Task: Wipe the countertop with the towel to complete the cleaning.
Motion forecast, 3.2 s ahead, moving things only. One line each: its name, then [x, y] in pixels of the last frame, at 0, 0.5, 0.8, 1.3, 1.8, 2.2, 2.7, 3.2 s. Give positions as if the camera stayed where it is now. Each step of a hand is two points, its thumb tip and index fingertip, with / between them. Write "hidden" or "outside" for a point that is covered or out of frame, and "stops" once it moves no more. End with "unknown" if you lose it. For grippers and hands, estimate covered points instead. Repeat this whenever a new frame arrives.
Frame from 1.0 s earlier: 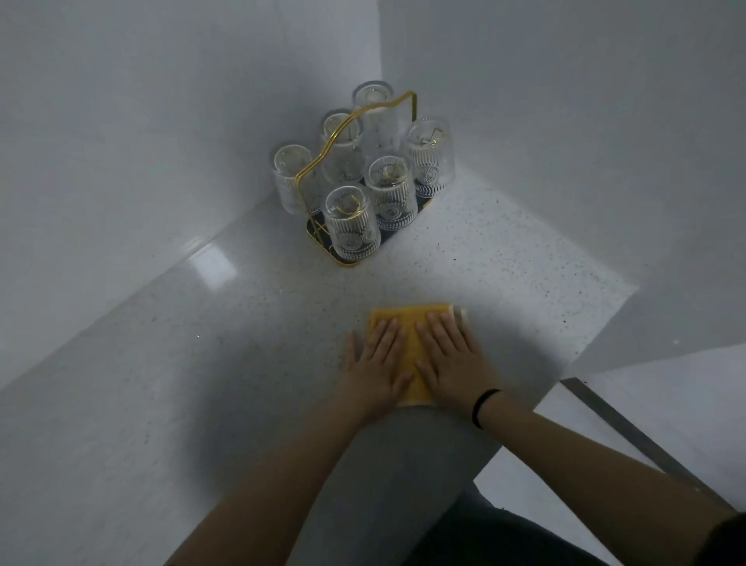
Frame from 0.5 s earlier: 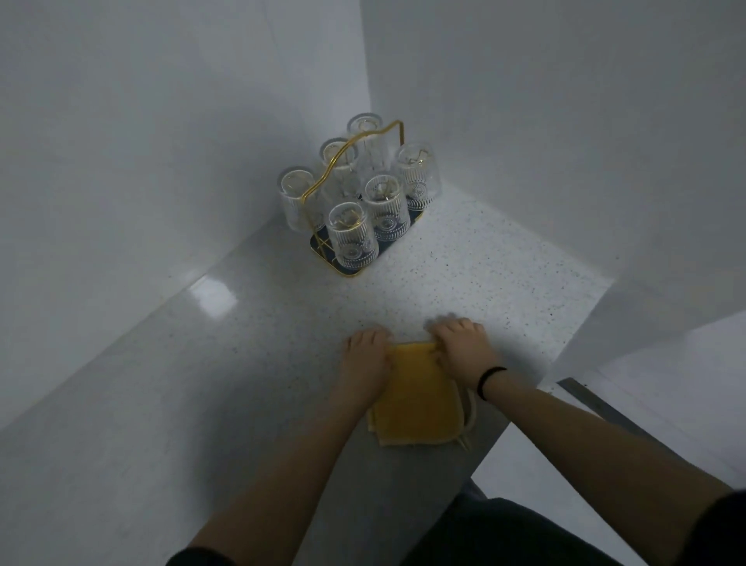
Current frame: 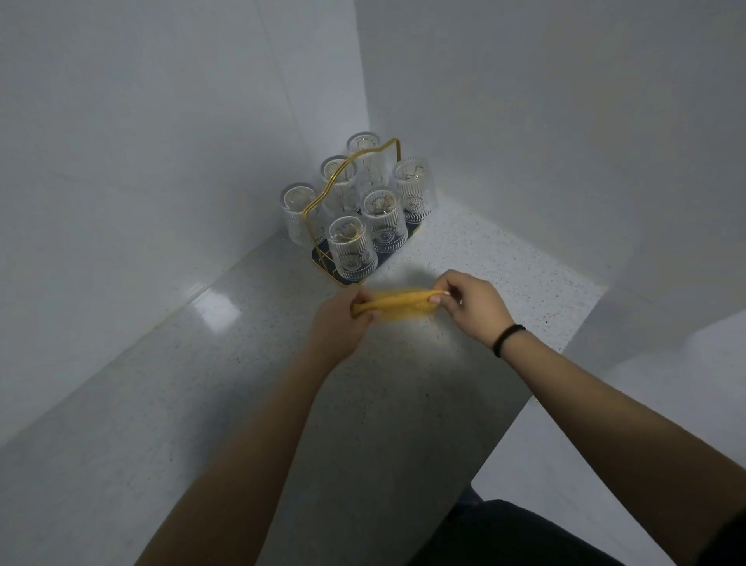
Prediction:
yellow towel: [400, 303] [407, 370] [407, 369] [397, 346] [395, 348] [450, 293] [491, 235] [490, 231]
left hand: [376, 311]/[370, 304] [406, 374]/[396, 373] [402, 421]/[395, 394] [372, 333]/[369, 335] [379, 347]/[358, 334] [425, 284]/[417, 268] [481, 226]/[472, 213] [488, 237]/[476, 211]
right hand: [431, 294]/[434, 294] [435, 371]/[443, 370] [434, 406]/[430, 385] [414, 317]/[416, 320] [405, 333]/[410, 313] [466, 284]/[476, 277] [504, 249]/[507, 244] [491, 254]/[506, 241]

